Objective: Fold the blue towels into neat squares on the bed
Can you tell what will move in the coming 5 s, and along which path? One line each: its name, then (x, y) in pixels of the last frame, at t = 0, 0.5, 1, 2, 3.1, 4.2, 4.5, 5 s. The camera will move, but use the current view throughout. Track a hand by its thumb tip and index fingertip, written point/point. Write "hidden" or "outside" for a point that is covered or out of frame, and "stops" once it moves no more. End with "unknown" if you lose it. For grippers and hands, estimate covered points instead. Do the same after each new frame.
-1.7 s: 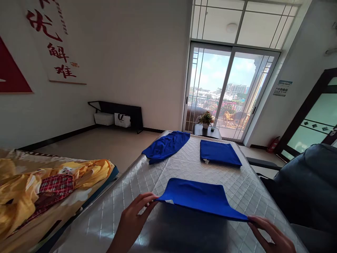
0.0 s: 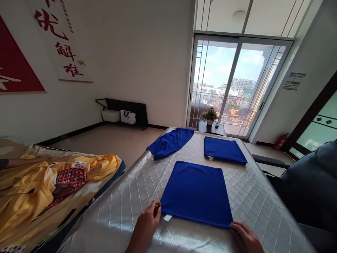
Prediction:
left hand: (160, 206)/(162, 208) (155, 215)/(160, 214) (160, 212)/(165, 210) (174, 211)/(166, 194) (189, 187)/(183, 176) (215, 183)/(214, 175) (196, 174)/(194, 167) (180, 171)/(177, 163)

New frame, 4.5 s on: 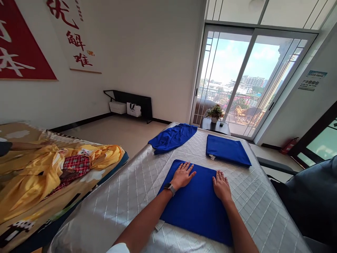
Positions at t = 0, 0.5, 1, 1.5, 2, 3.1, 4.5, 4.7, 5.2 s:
left hand: (195, 173)/(194, 165) (179, 168)/(177, 160) (179, 167)/(176, 160) (180, 167)/(176, 160) (180, 167)/(176, 160) (179, 168)/(177, 160) (179, 168)/(177, 160) (184, 167)/(181, 159) (215, 180)/(213, 173)

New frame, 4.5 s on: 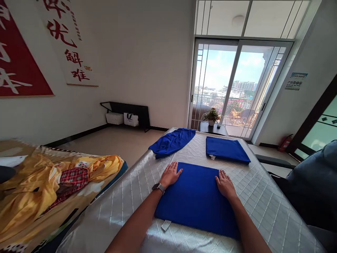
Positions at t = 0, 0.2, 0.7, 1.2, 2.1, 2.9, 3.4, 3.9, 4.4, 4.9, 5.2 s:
left hand: (181, 170)/(179, 162) (186, 168)/(182, 161) (218, 178)/(215, 171) (185, 169)/(181, 162) (185, 169)/(181, 162) (201, 167)/(196, 161) (208, 175)/(206, 168) (186, 170)/(182, 163) (186, 170)/(182, 163) (186, 170)/(182, 163) (191, 170)/(187, 163)

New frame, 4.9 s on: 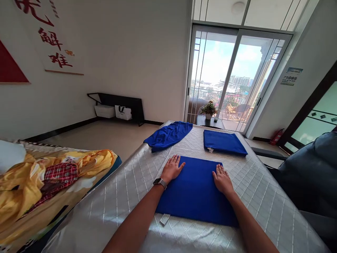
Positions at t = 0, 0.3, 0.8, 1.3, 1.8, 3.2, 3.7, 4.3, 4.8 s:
left hand: (185, 163)/(180, 156) (189, 163)/(185, 156) (212, 178)/(209, 168) (180, 172)/(175, 163) (180, 172)/(175, 163) (217, 191)/(213, 177) (207, 190)/(203, 177) (176, 188)/(174, 174) (176, 190)/(174, 175)
right hand: (214, 172)/(217, 165) (214, 172)/(217, 165) (214, 173)/(217, 166) (214, 172)/(218, 166) (215, 178)/(219, 170) (216, 186)/(218, 175) stops

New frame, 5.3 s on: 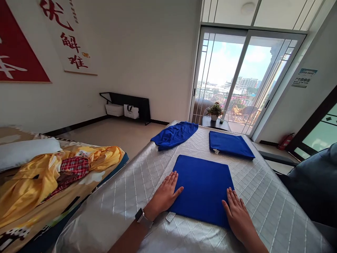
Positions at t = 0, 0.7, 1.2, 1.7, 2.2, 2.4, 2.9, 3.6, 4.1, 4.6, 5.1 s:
left hand: (182, 188)/(179, 173) (216, 215)/(213, 192) (222, 223)/(219, 197) (179, 201)/(172, 182) (180, 201)/(173, 182) (180, 201)/(173, 182) (181, 201)/(172, 183) (179, 198)/(172, 180) (224, 204)/(222, 182) (224, 194)/(219, 178) (186, 170)/(180, 162)
right hand: (223, 203)/(226, 190) (224, 211)/(225, 197) (224, 212)/(224, 198) (225, 210)/(226, 195) unknown

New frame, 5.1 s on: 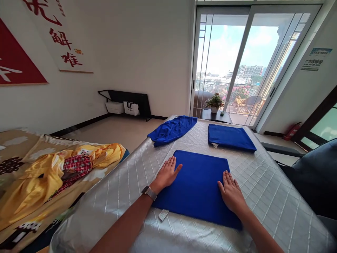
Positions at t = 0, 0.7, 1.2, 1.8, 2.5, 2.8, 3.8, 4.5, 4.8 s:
right hand: (219, 184)/(224, 174) (220, 183)/(224, 173) (217, 169)/(221, 161) (217, 169)/(221, 161) (218, 169)/(221, 162) (218, 169)/(221, 161) (217, 170)/(221, 162) (217, 165)/(220, 158) (217, 165)/(220, 158)

